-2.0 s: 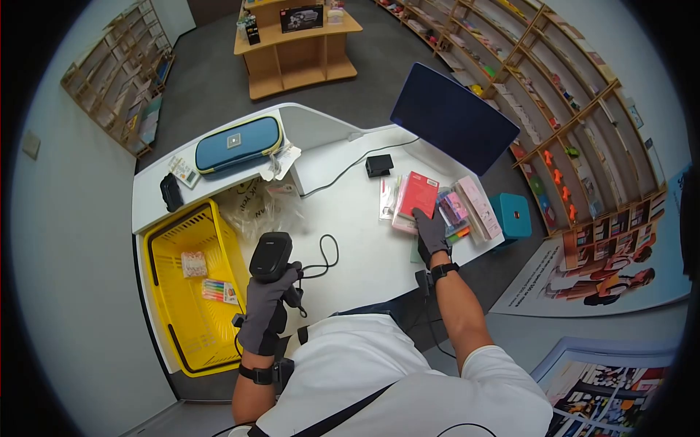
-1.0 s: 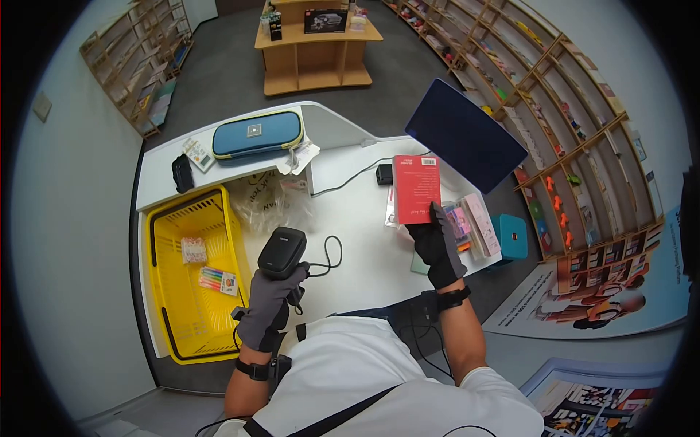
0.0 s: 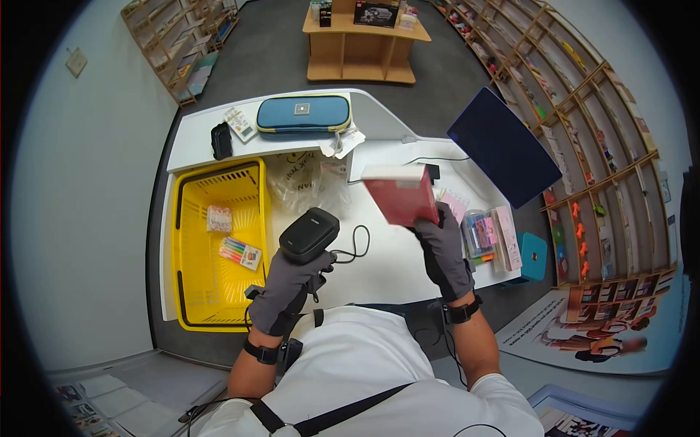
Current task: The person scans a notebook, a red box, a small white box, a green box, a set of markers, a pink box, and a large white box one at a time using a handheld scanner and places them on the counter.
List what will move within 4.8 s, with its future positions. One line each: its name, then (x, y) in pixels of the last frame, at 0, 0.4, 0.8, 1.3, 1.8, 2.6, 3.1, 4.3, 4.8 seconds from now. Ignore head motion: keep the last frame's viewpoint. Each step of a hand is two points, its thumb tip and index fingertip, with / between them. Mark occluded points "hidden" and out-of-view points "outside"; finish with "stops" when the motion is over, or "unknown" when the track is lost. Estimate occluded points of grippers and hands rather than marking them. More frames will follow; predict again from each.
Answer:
black handheld barcode scanner: (310, 235) (317, 239) (319, 236) (311, 232) (304, 230) (294, 229) (289, 243) (307, 230) (304, 233)
red box: (401, 196) (405, 189) (389, 195) (377, 199) (376, 201) (356, 196) (279, 199) (245, 222) (245, 222)
left hand: (328, 257)/(325, 248) (336, 261)/(331, 251) (342, 262)/(340, 248) (338, 253)/(340, 248) (330, 249)/(335, 242) (317, 246)/(325, 241) (312, 272)/(320, 245) (329, 252)/(334, 236) (328, 255)/(330, 237)
right hand: (416, 223)/(419, 203) (430, 207)/(410, 200) (409, 218)/(403, 209) (393, 225)/(395, 213) (392, 226)/(394, 215) (375, 222)/(376, 209) (311, 212)/(306, 210) (445, 232)/(456, 233) (450, 237)/(446, 233)

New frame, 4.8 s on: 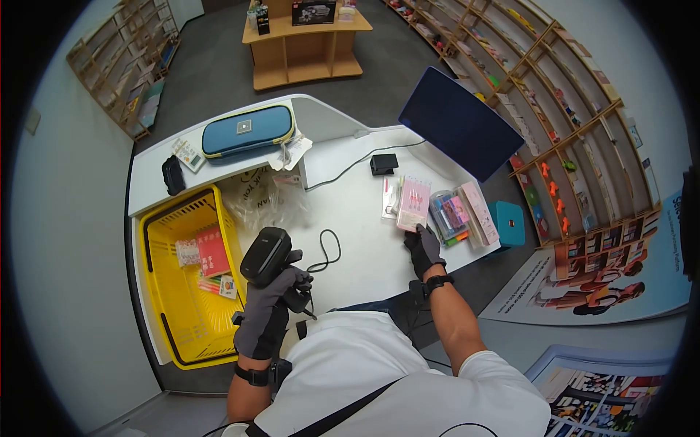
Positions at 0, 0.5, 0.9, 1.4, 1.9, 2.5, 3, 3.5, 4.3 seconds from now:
black handheld barcode scanner: (266, 256) (269, 257) (267, 257) (271, 259) (269, 258) (269, 258) (301, 264) (301, 266) (309, 272)
pink striped notebook: (413, 203) (410, 208) (413, 234) (390, 236) (349, 185) (345, 185) (355, 172) (394, 181) (365, 195)
left hand: (294, 273)/(293, 254) (298, 275)/(297, 257) (295, 275)/(295, 259) (298, 277)/(299, 259) (296, 274)/(296, 257) (296, 274)/(297, 257) (320, 291)/(318, 280) (321, 293)/(320, 276) (321, 295)/(308, 292)
right hand: (419, 224)/(415, 221) (416, 231)/(406, 229) (392, 217)/(390, 205) (390, 203)/(386, 195) (366, 213)/(356, 206) (362, 211)/(352, 199) (369, 201)/(353, 193) (391, 181)/(370, 173) (365, 198)/(353, 195)

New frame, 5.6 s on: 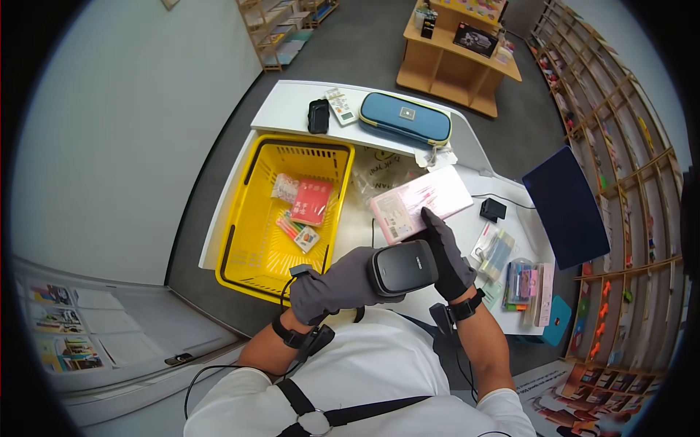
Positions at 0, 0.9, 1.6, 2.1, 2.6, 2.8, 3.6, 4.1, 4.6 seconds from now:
black handheld barcode scanner: (402, 268) (388, 257) (398, 258) (396, 256) (397, 260) (400, 260) (403, 262) stops
pink striped notebook: (421, 204) (304, 244) stops
pack of highlighter markers: (495, 255) (495, 255) (495, 255) (509, 254) (516, 237) (516, 231) (513, 245) (498, 236) (475, 239)
right hand: (422, 211)/(405, 208) (427, 222)/(417, 205) (483, 259)/(505, 259) (489, 273)/(502, 261) (495, 257)/(506, 240) (508, 244)/(511, 224) (508, 244)/(483, 230) (495, 237)/(477, 224) (474, 241)/(448, 236)

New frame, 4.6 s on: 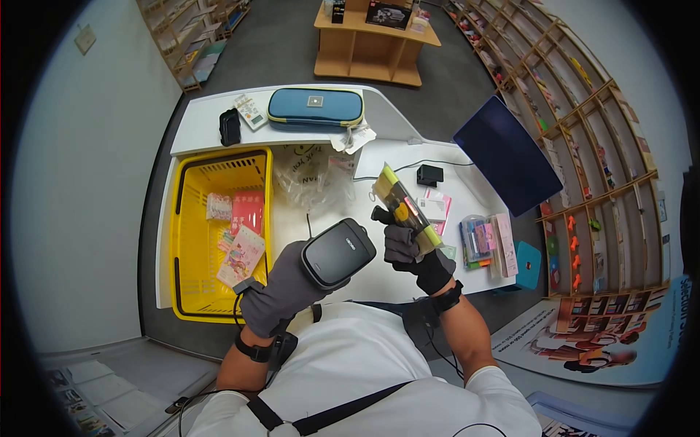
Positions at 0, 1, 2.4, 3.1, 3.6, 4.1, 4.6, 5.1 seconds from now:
black handheld barcode scanner: (339, 253) (318, 267) (308, 223) (308, 232) (331, 238) (342, 246) stops
pack of highlighter markers: (407, 210) (355, 193) (253, 241) stops
small white box: (433, 210) (433, 210) (433, 210) (435, 198) (417, 213) (391, 207) (388, 203) (388, 202)
left hand: (347, 281)/(340, 263) (333, 296)/(325, 256) (332, 249)/(332, 227) (327, 254)/(323, 239) (349, 259)/(341, 252) (350, 271)/(334, 269) (349, 275)/(333, 274) (347, 276)/(334, 274)
right hand: (408, 212)/(379, 214) (364, 199)/(353, 199) (416, 211)/(445, 197) (425, 204)/(447, 193) (440, 218)/(404, 198) (393, 232)/(408, 176) (393, 226)/(406, 171) (394, 223)/(404, 170)

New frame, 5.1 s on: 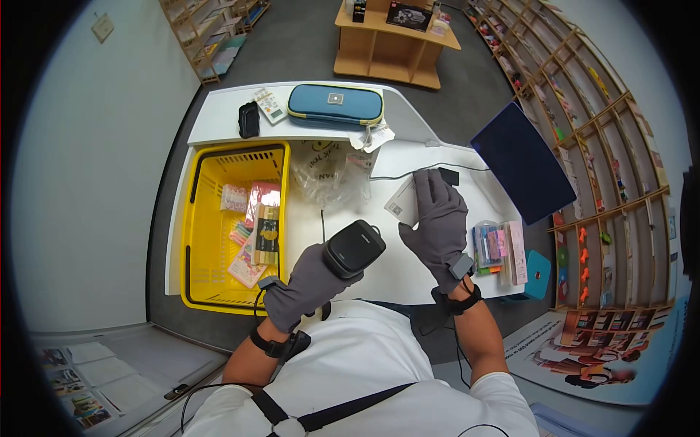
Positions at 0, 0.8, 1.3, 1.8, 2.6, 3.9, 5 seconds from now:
black handheld barcode scanner: (354, 248) (353, 246) (337, 246) (326, 239) (339, 238) stops
small white box: (404, 202) (363, 205) (269, 231) (265, 264) stops
flat mint green box: hidden hidden (455, 261) (455, 261) (455, 261) (447, 233) (439, 214)
left hand: (359, 274)/(346, 271) (355, 276)/(348, 264) (349, 278)/(345, 250) (345, 265)/(340, 256) (353, 266)/(351, 253) (362, 264)/(361, 252) (356, 264)/(354, 254)
right hand: (408, 224)/(421, 172) (359, 221)/(369, 189) (303, 227)/(286, 212) (376, 212)/(368, 199) (440, 280)/(462, 249) (455, 230)/(451, 226) (438, 215)/(414, 208)

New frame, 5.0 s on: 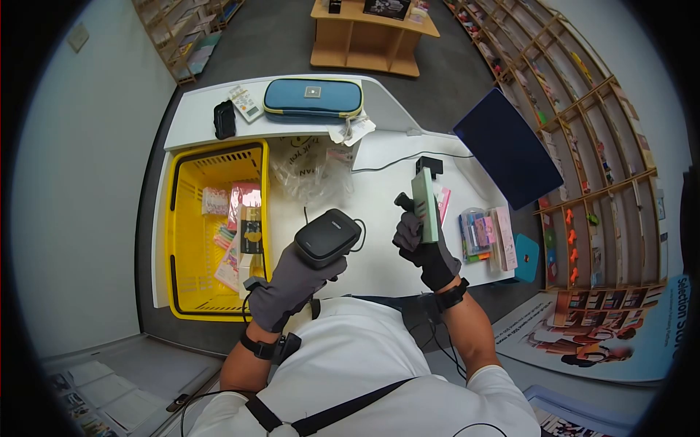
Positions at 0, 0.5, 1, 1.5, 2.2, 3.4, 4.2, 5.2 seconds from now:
black handheld barcode scanner: (327, 237) (325, 236) (336, 245) (337, 250) (339, 252) (299, 255) (308, 226) (322, 223)
flat mint green box: (425, 205) (395, 220) (397, 216) (408, 203) (409, 205) (240, 230) (230, 226) (230, 226)
small pink and purple box: (483, 231) (483, 231) (483, 231) (483, 231) (483, 231) hidden hidden (440, 200)
left hand: (343, 263)/(341, 253) (342, 263)/(340, 251) (345, 270)/(335, 266) (345, 277)/(330, 272) (346, 277)/(330, 273) (328, 290)/(324, 261) (329, 251)/(329, 239) (342, 253)/(343, 237)
right hand: (424, 206)/(400, 201) (392, 218)/(398, 206) (402, 213)/(388, 197) (415, 206)/(395, 190) (415, 208)/(397, 192) (269, 244)/(255, 232) (470, 208)/(495, 197) (447, 208)/(430, 197)

